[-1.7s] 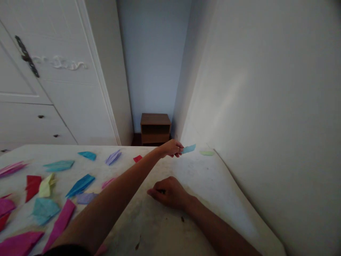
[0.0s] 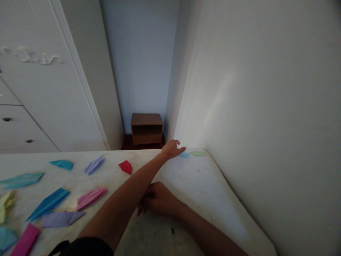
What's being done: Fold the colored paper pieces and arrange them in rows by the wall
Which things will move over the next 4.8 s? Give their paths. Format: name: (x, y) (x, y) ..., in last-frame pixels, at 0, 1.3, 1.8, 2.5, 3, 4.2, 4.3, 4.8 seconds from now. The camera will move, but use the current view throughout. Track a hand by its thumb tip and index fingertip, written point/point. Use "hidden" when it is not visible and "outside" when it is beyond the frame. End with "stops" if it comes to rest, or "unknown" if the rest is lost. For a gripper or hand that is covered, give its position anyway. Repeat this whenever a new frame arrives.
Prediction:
lavender paper boat: (62, 219) (62, 219) (62, 219) (62, 219) (62, 219) (76, 214) (76, 216) outside
left hand: (185, 148)/(179, 145) (184, 156)/(179, 151) (181, 146)/(176, 146) (123, 194)/(129, 194) outside outside outside outside
right hand: (134, 207)/(135, 211) (142, 223)/(132, 208) (140, 224)/(134, 213) (143, 214)/(135, 199) (138, 220)/(134, 202) (83, 220)/(89, 202) (87, 220)/(92, 204) outside/(76, 254)

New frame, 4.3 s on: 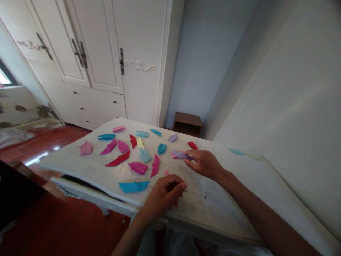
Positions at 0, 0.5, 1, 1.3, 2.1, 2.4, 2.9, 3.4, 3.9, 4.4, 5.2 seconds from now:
lavender paper boat: (182, 155) (190, 172) (197, 168) (212, 152) (260, 162) (259, 161) (255, 161) (261, 162) stops
magenta paper boat: (155, 165) (155, 165) (155, 165) (155, 165) (155, 165) (155, 165) (155, 165) (155, 165) (155, 165) (156, 164) (182, 166)
left hand: (187, 184)/(186, 191) (189, 172)/(185, 176) (191, 169)/(189, 176) (192, 171)/(189, 171) (201, 179)/(197, 178) (201, 180)/(196, 179) (204, 184)/(197, 182) (203, 185)/(201, 186) (188, 182)/(188, 182) (156, 173)/(154, 165) (174, 171)/(176, 171)
right hand: (186, 160)/(184, 155) (198, 180)/(191, 169) (206, 170)/(203, 172) (218, 153)/(217, 157) (267, 161)/(266, 166) (266, 166)/(266, 162) (252, 165)/(252, 160) (246, 161)/(243, 156) (212, 167)/(206, 166) (213, 169)/(209, 168) (214, 173)/(208, 171)

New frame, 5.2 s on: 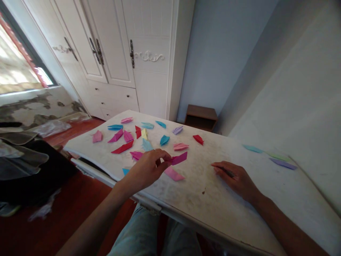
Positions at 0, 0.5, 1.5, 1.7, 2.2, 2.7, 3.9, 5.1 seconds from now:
magenta paper boat: (178, 159) (209, 165) (252, 143) (256, 150) (258, 154) (259, 153) (254, 153) (254, 153)
pink paper boat: (174, 174) (174, 174) (174, 174) (174, 174) (174, 174) (174, 174) (174, 174) (166, 172)
left hand: (169, 162)/(173, 163) (198, 164)/(201, 166) (243, 139)/(240, 140) (249, 148)/(246, 149) (259, 155)/(251, 149) (258, 155)/(251, 152) (229, 143)/(229, 140) (164, 173)/(157, 176)
right hand: (216, 169)/(211, 167) (217, 169)/(217, 177) (220, 163)/(219, 168) (216, 169)/(215, 171) (215, 170)/(214, 171) (216, 169)/(213, 170) (216, 166)/(213, 167) (179, 172)/(179, 169)

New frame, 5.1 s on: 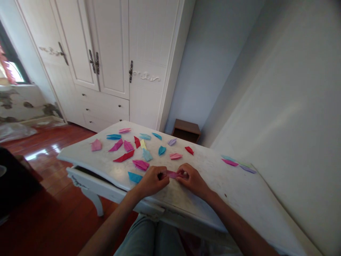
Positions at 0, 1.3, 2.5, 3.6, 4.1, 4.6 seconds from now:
pink paper boat: (173, 174) (202, 169) (214, 152) stops
left hand: (166, 177)/(161, 181) (195, 172)/(191, 171) (191, 178)/(192, 180) (192, 180)/(192, 183) (191, 181)/(193, 184) (152, 155)/(151, 153)
right hand: (178, 177)/(177, 175) (204, 172)/(202, 172) (220, 150)/(219, 154) (207, 157)/(207, 151) (203, 161)/(199, 157) (201, 165)/(199, 165)

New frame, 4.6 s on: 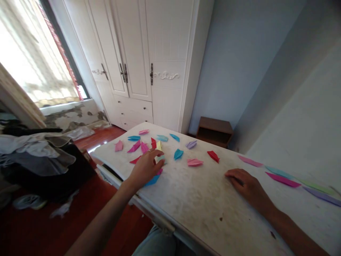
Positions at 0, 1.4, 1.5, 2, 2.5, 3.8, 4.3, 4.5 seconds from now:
long red paper boat: (135, 161) (143, 161) (143, 158) (191, 160) (297, 180) (255, 167) stops
left hand: (164, 160)/(165, 157) (134, 165)/(134, 166) (133, 163)/(133, 164) (179, 156)/(176, 155) (277, 175)/(269, 172) (249, 169)/(250, 165) (256, 167)/(254, 157) (256, 168)/(255, 160)
right hand: (230, 177)/(226, 176) (230, 180)/(225, 179) (229, 181)/(225, 179) (227, 182)/(221, 182) (219, 187)/(215, 188) (219, 189)/(212, 187) stops

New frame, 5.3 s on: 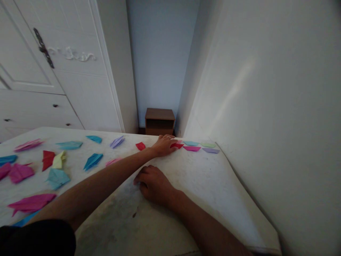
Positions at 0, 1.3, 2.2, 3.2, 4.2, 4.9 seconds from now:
large blue paper boat: (26, 220) (26, 220) (15, 240) (202, 160) (212, 155) (210, 155)
left hand: (177, 148)/(178, 142) (77, 228)/(83, 227) (87, 231)/(103, 217) (135, 212)/(140, 215) (139, 216)/(143, 220) (139, 217)/(143, 219)
right hand: (141, 185)/(133, 187) (112, 181)/(107, 181) (2, 249)/outside (205, 159)/(199, 159) (216, 160)/(211, 154) (210, 163)/(209, 156)

